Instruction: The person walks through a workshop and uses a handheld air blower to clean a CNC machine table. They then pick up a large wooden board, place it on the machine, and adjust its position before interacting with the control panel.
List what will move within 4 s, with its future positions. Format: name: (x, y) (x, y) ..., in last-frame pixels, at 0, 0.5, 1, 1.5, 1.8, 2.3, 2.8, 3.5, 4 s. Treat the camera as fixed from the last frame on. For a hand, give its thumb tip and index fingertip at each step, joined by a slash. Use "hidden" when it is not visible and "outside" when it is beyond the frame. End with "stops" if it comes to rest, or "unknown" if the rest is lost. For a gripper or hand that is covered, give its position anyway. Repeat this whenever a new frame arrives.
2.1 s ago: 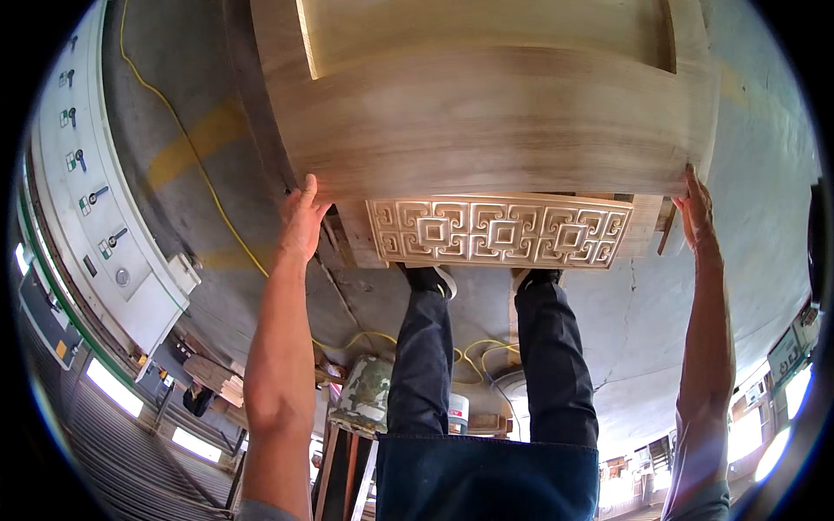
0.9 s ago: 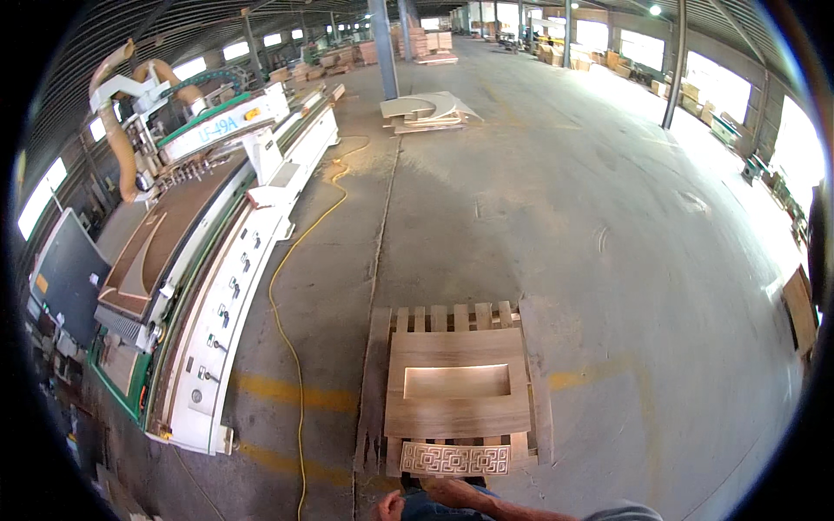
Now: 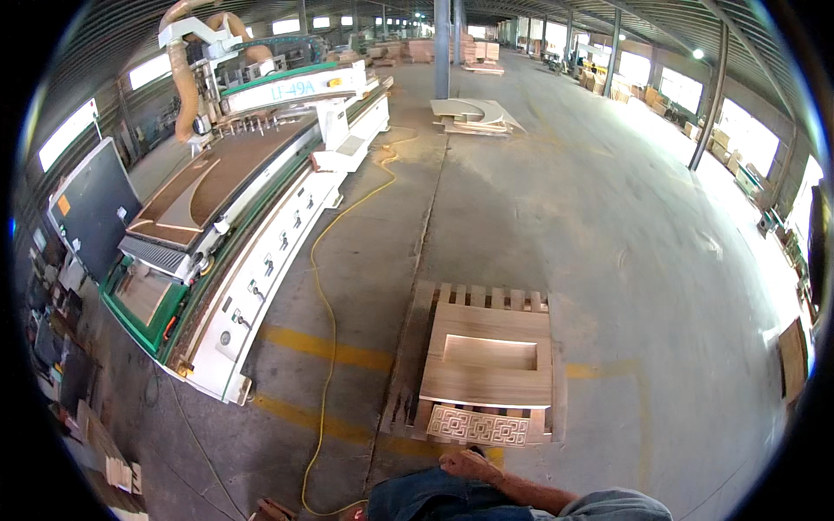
left hand: (367, 511)/(365, 509) (330, 470)/(328, 471) (286, 429)/(286, 431) (257, 409)/(259, 411) (253, 407)/(254, 408) (259, 416)/(259, 417) (275, 487)/(275, 489) (219, 497)/(223, 497) (157, 457)/(162, 458)
right hand: (445, 466)/(446, 461) (396, 467)/(395, 462) (334, 428)/(341, 429) (304, 429)/(307, 434) (290, 430)/(281, 429) (304, 421)/(298, 422) (322, 424)/(323, 425) (199, 402)/(202, 405) (153, 389)/(155, 391)

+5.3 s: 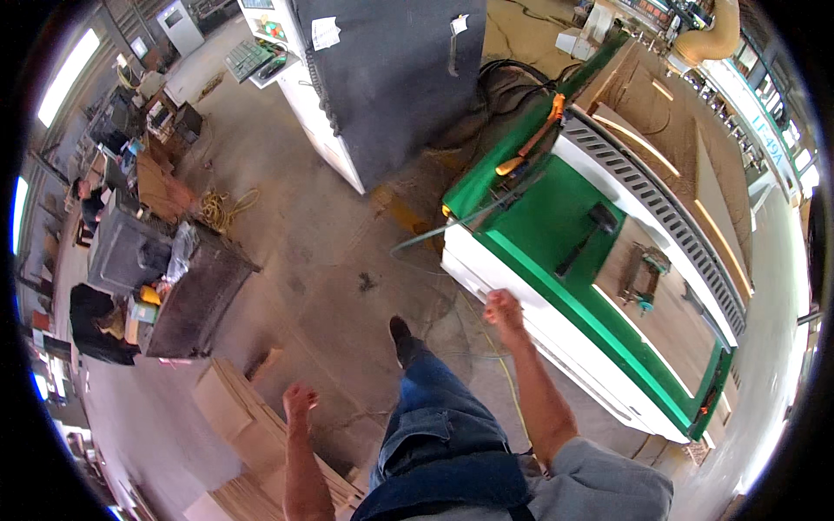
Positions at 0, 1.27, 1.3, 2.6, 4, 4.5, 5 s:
orange air blow gun with hose: (556, 108) (492, 65) (491, 61) (558, 96) (628, 70) (664, 120) (664, 159)
left hand: (304, 383)/(308, 385) (496, 95)/(501, 100) (489, 98)/(493, 103) (505, 113)/(499, 121) (617, 75)/(618, 68) stops
right hand: (488, 298)/(488, 298) (438, 153)/(444, 155) (434, 156)/(440, 159) (544, 101)/(552, 110) (621, 74)/(623, 81) (657, 116)/(658, 125) (662, 149)/(657, 153)

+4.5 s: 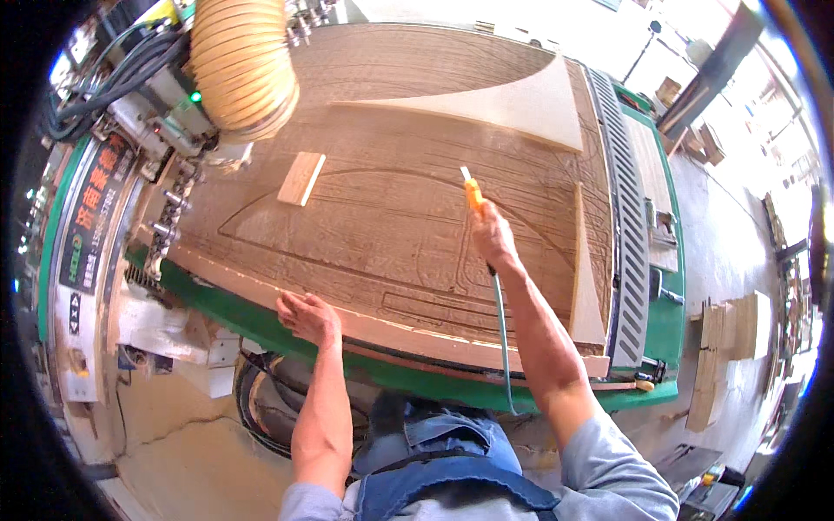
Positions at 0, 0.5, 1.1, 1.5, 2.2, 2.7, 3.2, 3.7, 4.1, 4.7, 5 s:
orange air blow gun with hose: (473, 195) (618, 224) (660, 354) (638, 386) (487, 319) (387, 297) (453, 247) (259, 267) (222, 260) (264, 222) (228, 237)
left hand: (306, 298)/(283, 293) (297, 296)/(277, 291) (286, 287)/(267, 284) (304, 286)/(276, 288) (326, 286)/(296, 287) (332, 288)/(307, 285) (291, 270)/(274, 262) (298, 273)/(276, 262) (298, 269)/(278, 259) (290, 271)/(275, 265) (326, 277)/(305, 268)
right hand: (473, 212)/(479, 209) (619, 231)/(609, 235) (668, 367)/(658, 365) (646, 399)/(638, 389) (502, 329)/(492, 324) (399, 307)/(396, 310) (454, 262)/(451, 268) (269, 279)/(272, 282) (232, 273)/(234, 261) (274, 244)/(273, 234) (249, 264)/(244, 248)

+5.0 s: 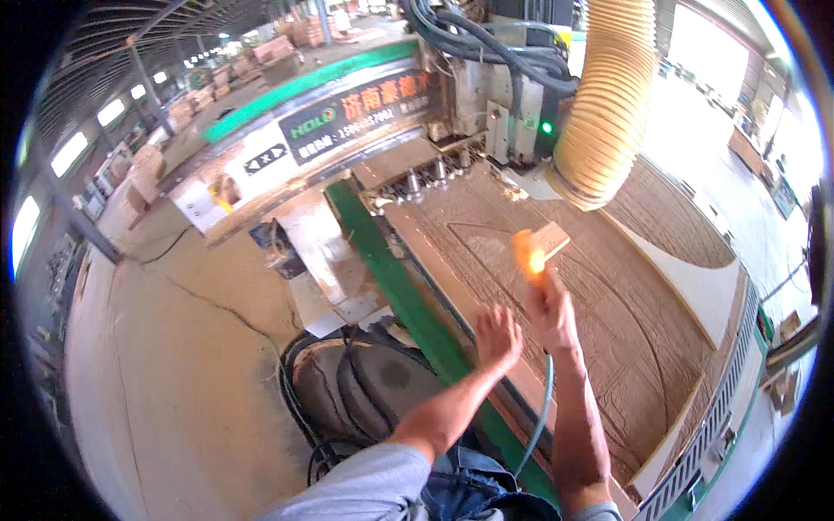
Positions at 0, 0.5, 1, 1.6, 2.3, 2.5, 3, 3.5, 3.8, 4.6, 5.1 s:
orange air blow gun with hose: (529, 257) (468, 327) (595, 392) (528, 517) (518, 511) (517, 512) (506, 488) (460, 465) (424, 462) (398, 408) (439, 306)
left hand: (516, 329)/(505, 310) (484, 344)/(477, 331) (527, 333)/(519, 323) (478, 391)/(474, 379) (415, 511)/(414, 510) (414, 491)/(418, 490) (415, 491)/(414, 488) (403, 469)/(404, 470) (397, 482)/(398, 483) (387, 469)/(386, 470) (392, 449)/(390, 443)
right hand: (534, 289)/(533, 273) (489, 342)/(490, 327) (602, 407)/(589, 404) (527, 520)/outside (522, 520)/(525, 512) (521, 519)/(519, 511) (507, 500)/(513, 486) (467, 474)/(472, 468) (430, 469)/(439, 463) (400, 420)/(407, 410) (436, 324)/(443, 320)

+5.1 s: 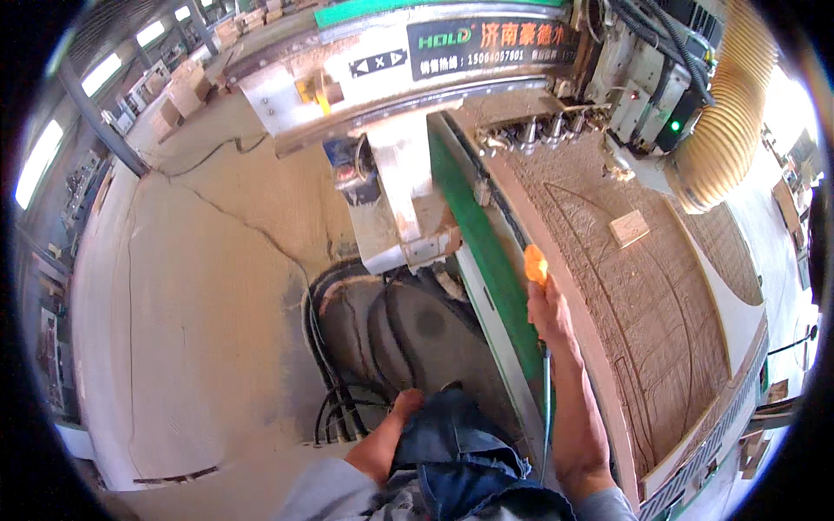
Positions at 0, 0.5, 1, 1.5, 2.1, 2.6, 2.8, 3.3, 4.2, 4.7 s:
orange air blow gun with hose: (536, 266) (501, 212) (523, 182) (566, 241) (488, 217) (492, 210) (486, 209) (531, 219) (678, 349) (605, 446)
left hand: (422, 405)/(420, 399) (416, 398)/(413, 398) (401, 397)/(400, 398) (383, 372)/(383, 371) (383, 373)/(385, 377) (384, 396)/(385, 397) (386, 393)/(387, 396) (363, 379)/(362, 378) (392, 366)/(389, 365) (470, 354)/(470, 355)
right hand: (532, 284)/(534, 281) (498, 230)/(511, 219) (520, 198)/(531, 189) (559, 251)/(551, 254) (485, 223)/(487, 223) (491, 214)/(490, 224) (485, 212)/(483, 221) (523, 226)/(521, 230) (669, 357)/(659, 352) (595, 462)/(592, 461)

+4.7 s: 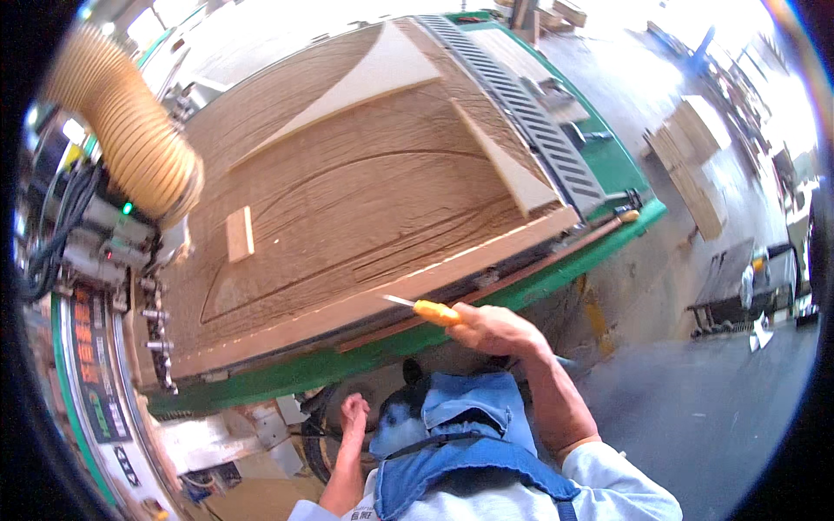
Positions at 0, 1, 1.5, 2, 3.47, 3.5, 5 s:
orange air blow gun with hose: (437, 313) (666, 221) (684, 209) (697, 154) (710, 178) (705, 179) (595, 240)
left hand: (360, 401)/(362, 398) (379, 272)/(365, 264) (456, 258)/(435, 259) (655, 217)/(649, 212) (702, 172)/(700, 171) (700, 176)/(698, 175) (604, 237)/(605, 255)
right hand: (450, 331)/(457, 322) (679, 237)/(677, 234) (697, 218)/(690, 216) (701, 160)/(699, 165) (650, 91)/(648, 91) (649, 93)/(648, 94) (685, 165)/(681, 166)

